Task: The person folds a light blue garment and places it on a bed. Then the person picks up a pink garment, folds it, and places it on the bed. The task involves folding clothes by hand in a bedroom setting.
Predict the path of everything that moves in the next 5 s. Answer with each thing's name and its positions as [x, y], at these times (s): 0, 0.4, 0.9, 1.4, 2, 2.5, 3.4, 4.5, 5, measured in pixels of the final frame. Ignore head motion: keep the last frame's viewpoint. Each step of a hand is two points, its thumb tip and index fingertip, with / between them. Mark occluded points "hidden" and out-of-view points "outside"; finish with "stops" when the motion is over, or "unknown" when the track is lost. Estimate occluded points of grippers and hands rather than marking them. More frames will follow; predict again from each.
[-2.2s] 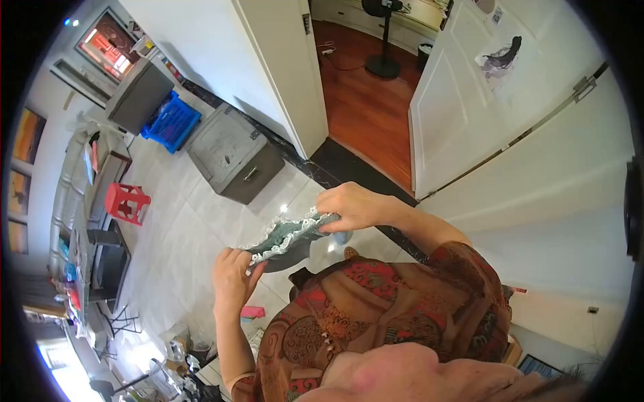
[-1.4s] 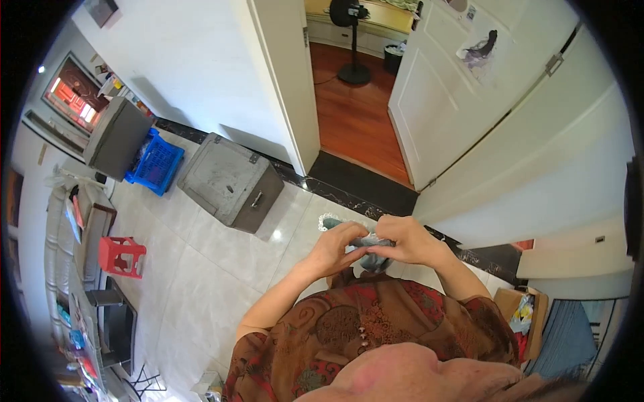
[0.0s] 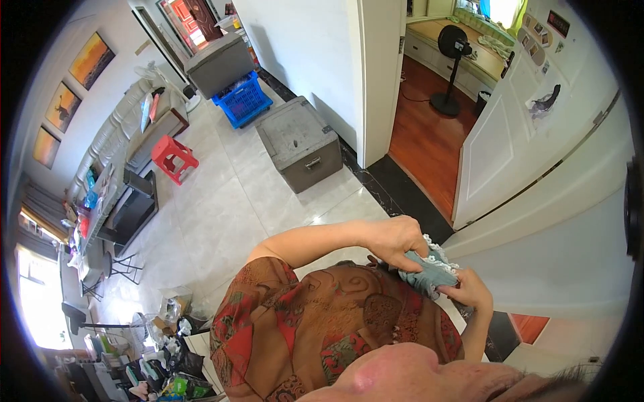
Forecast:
light blue lace-trimmed pants: [429, 271] [430, 251] [458, 262] [484, 341] [504, 361] [534, 367] [567, 354] [578, 342] [563, 352]
left hand: [417, 273]/[407, 260] [402, 233]/[399, 223] [440, 225]/[450, 219] [472, 308]/[481, 308] [512, 337]/[520, 338] [537, 348]/[541, 350] [572, 342]/[575, 342] [579, 339]/[581, 334] [561, 354]/[565, 347]
right hand: [440, 290]/[441, 280] [447, 279]/[458, 278] [465, 299]/[475, 301] [474, 370]/[482, 369] [489, 384]/[493, 384] [521, 391]/[523, 392] [556, 374]/[560, 371] [575, 353]/[578, 349] [571, 347]/[573, 341]

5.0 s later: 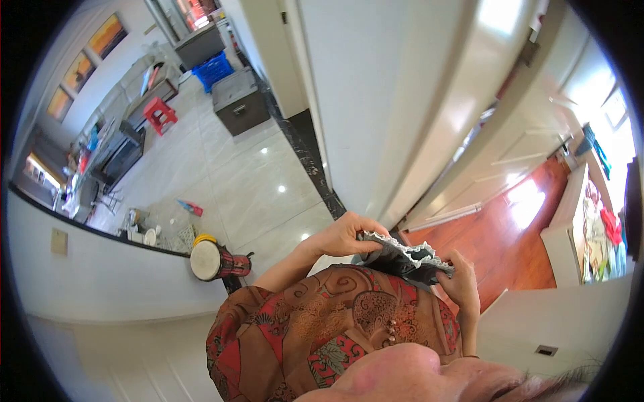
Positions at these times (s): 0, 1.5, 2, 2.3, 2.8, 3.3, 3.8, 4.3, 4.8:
light blue lace-trimmed pants: [404, 261] [392, 258] [391, 257] [390, 257] [381, 262] [309, 250] [258, 240] [239, 196] [234, 158]
left hand: [378, 248]/[387, 238] [360, 253]/[366, 242] [357, 251]/[364, 241] [357, 255]/[363, 244] [349, 262]/[353, 251] [276, 254]/[278, 242] [234, 251]/[233, 241] [217, 215]/[216, 208] [215, 178]/[215, 173]
right hand: [440, 273]/[444, 262] [429, 259]/[429, 248] [427, 257]/[427, 246] [427, 256]/[425, 244] [417, 255]/[413, 244] [348, 236]/[343, 225] [291, 221]/[284, 211] [261, 172]/[246, 157] [256, 139]/[243, 128]

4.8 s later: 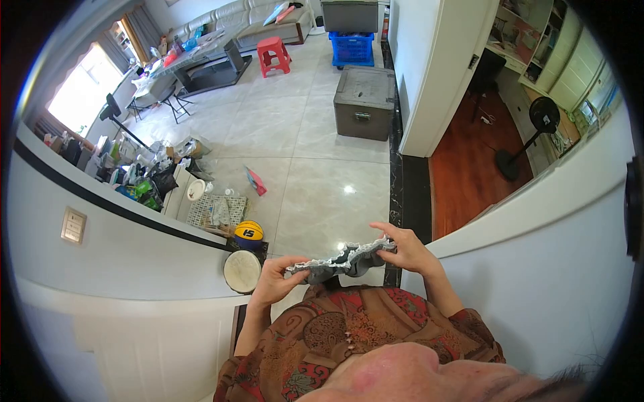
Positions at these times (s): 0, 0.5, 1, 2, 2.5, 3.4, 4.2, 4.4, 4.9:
light blue lace-trimmed pants: [342, 262] [311, 203] [289, 167] [337, 173] [363, 169] [374, 147] [395, 270] [396, 294] [409, 278]
left hand: [306, 271]/[308, 261] [275, 204]/[279, 194] [279, 172]/[276, 144] [340, 184]/[341, 175] [370, 150]/[370, 149] [380, 93]/[381, 97] [438, 199]/[438, 201] [443, 237]/[461, 235] [451, 128]/[470, 76]
right hand: [380, 254]/[373, 223] [344, 196]/[349, 187] [305, 169]/[307, 159] [341, 176]/[346, 163] [377, 176]/[383, 153] [386, 231]/[391, 231] [365, 332]/[376, 335] [372, 353]/[380, 349] [371, 368]/[376, 368]

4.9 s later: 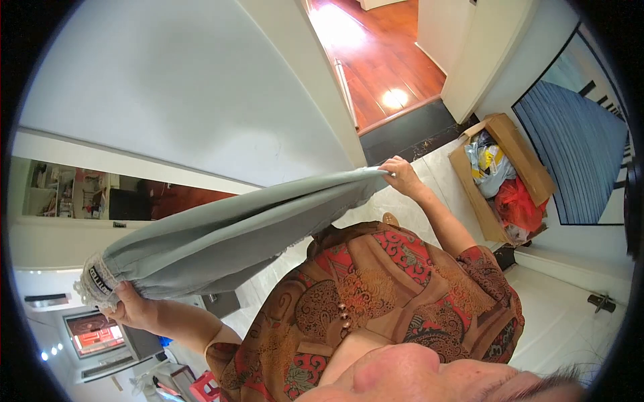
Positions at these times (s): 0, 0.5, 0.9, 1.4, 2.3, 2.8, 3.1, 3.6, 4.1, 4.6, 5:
light blue lace-trimmed pants: [226, 234] [238, 246] [229, 263] [235, 286] [336, 205] [420, 159] [437, 123] [435, 62] [414, 18] [401, 2] [391, 0]
left hand: [114, 278]/[93, 273] [144, 281]/[128, 268] [151, 305]/[151, 299] [164, 320]/[164, 316] [273, 217]/[273, 218] [373, 147]/[372, 146] [391, 110]/[390, 111] [384, 88]/[376, 76] [405, 43]/[398, 42] [392, 29]/[367, 26] [385, 28]/[361, 13]
right hand: [383, 175]/[379, 170] [396, 182]/[397, 177] [357, 176]/[359, 171] [355, 187]/[352, 180] [443, 182]/[441, 178] [482, 164]/[479, 161] [489, 134]/[485, 132] [466, 38]/[458, 37] outside outside outside

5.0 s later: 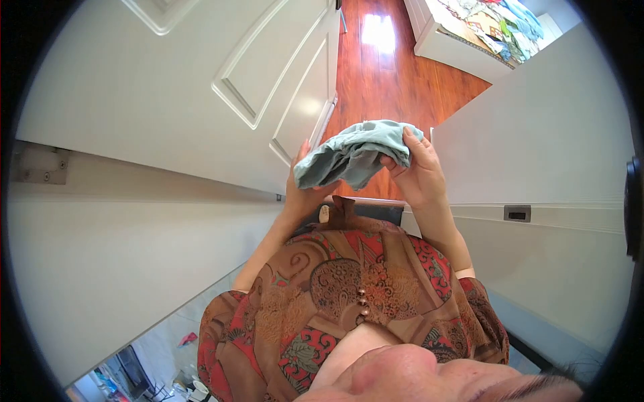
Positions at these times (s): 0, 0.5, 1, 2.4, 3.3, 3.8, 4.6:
light blue lace-trimmed pants: [357, 151] [326, 147] [296, 172] [336, 191] [369, 129] [392, 77] [460, 6]
left hand: [334, 178]/[311, 143] [284, 151]/[290, 142] [271, 186]/[271, 176] [292, 205]/[301, 184] [281, 123]/[292, 119] [341, 34]/[352, 39] outside
right hand: [410, 130]/[394, 125] [393, 118]/[379, 122] [367, 163]/[347, 128] [376, 165]/[369, 158] [436, 146]/[429, 138] [437, 128]/[422, 114] [490, 19]/[478, 21]

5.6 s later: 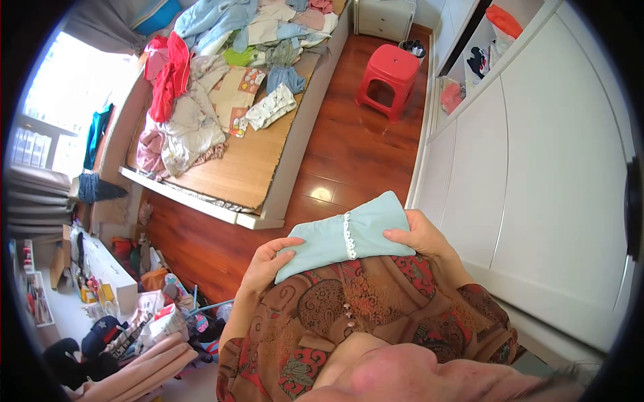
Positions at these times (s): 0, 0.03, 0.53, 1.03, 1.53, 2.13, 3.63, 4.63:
light blue lace-trimmed pants: [346, 236] [349, 228] [371, 140] [348, 94] [352, 85] [345, 88] [320, 64] [318, 76]
left hand: [295, 253]/[303, 244] [295, 246]/[304, 237] [317, 165]/[322, 156] [291, 108]/[317, 85] [265, 66]/[324, 85] [271, 80]/[307, 93] [259, 66]/[257, 82] [265, 82]/[275, 91]
right hand: [387, 235]/[377, 224] [389, 225]/[379, 215] [410, 140]/[401, 140] [381, 109]/[398, 94] [378, 122]/[382, 90] [395, 117]/[376, 102] [390, 84]/[399, 86] [361, 72]/[369, 83]

